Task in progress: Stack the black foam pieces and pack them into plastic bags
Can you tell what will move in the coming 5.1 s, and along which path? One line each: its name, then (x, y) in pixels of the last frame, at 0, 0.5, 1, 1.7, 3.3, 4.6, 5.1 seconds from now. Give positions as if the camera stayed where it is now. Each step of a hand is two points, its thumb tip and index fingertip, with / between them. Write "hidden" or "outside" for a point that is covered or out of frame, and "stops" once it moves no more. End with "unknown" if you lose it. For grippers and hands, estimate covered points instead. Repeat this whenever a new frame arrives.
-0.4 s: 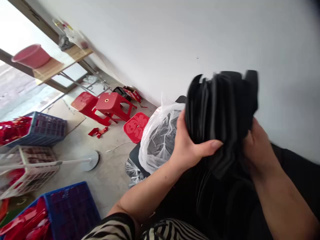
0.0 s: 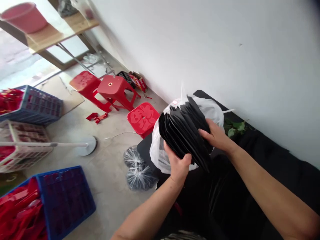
thick stack of black foam pieces: (185, 132) (183, 142) (181, 143) (183, 143) (180, 148) (225, 146) (225, 146)
white translucent plastic bag: (187, 130) (187, 130) (187, 130) (187, 130) (188, 136) stops
left hand: (189, 152)/(167, 136) (175, 149)/(170, 142) (165, 145)/(166, 143) (166, 144)/(165, 141) (165, 105)/(164, 101) unknown
right hand: (197, 130)/(197, 120) (187, 136)/(188, 129) (181, 138)/(185, 125) (176, 140)/(184, 125) (177, 145)/(180, 131) (278, 160)/(282, 164) (260, 150)/(262, 152)

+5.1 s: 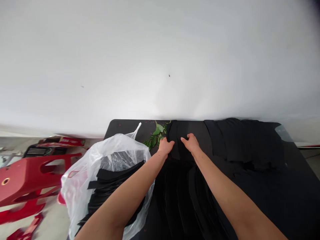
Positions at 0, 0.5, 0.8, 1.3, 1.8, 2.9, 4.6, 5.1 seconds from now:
thin stack of black foam pieces: (178, 139) (177, 139) (182, 141) (185, 139) (179, 131) (111, 180) hidden (129, 168)
white translucent plastic bag: (106, 183) (106, 183) (106, 183) (106, 183) (106, 183) (106, 183) (115, 193) (119, 195)
left hand: (175, 142)/(170, 138) (175, 137)/(172, 136) (176, 137)/(174, 135) (181, 136)/(181, 135) (179, 146)/(173, 136) (118, 176)/(116, 172) (137, 148)/(138, 144) (122, 148)/(124, 142)
right hand: (182, 138)/(186, 136) (181, 137)/(182, 135) (186, 131)/(180, 137) (188, 132)/(182, 137) (180, 147)/(179, 134) (126, 179)/(115, 169) unknown

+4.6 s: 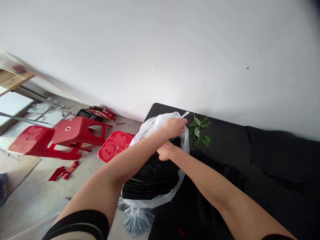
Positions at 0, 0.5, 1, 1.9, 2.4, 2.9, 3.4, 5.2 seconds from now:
thin stack of black foam pieces: hidden (167, 144) (155, 149) (160, 145) stops
medium stack of black foam pieces: (213, 180) (213, 180) (213, 180) (213, 180) (213, 180) (225, 188) (233, 185) (228, 180)
left hand: (183, 128)/(185, 125) (181, 121)/(184, 116) (126, 134)/(129, 121) (192, 212)/(191, 196) (198, 189)/(190, 178) (199, 172)/(196, 172) (227, 184)/(214, 174) (233, 198)/(212, 175)

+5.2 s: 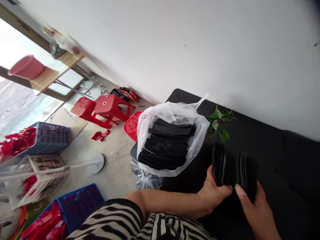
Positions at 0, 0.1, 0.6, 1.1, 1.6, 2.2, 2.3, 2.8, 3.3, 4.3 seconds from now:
medium stack of black foam pieces: (234, 172) (232, 166) (134, 150) (157, 125) (155, 124) (161, 126) stops
white translucent plastic bag: (171, 139) (171, 139) (171, 139) (171, 139) (171, 139) (171, 139) (171, 139) (171, 139) (171, 139) (163, 143)
single black foam piece: hidden hidden hidden hidden (142, 153) (156, 156) (160, 154) (174, 148) (172, 141) hidden
left hand: (234, 189)/(218, 166) (231, 187)/(215, 161) (165, 156)/(166, 150) unknown

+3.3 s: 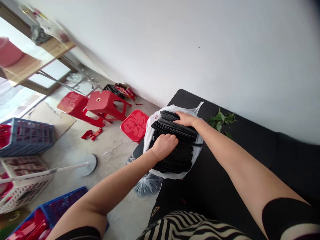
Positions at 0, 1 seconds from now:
left hand: (173, 143)/(175, 144) (173, 111)/(174, 105)

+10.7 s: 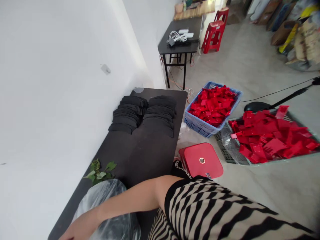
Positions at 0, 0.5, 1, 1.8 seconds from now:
white translucent plastic bag: hidden hidden (89, 239) outside

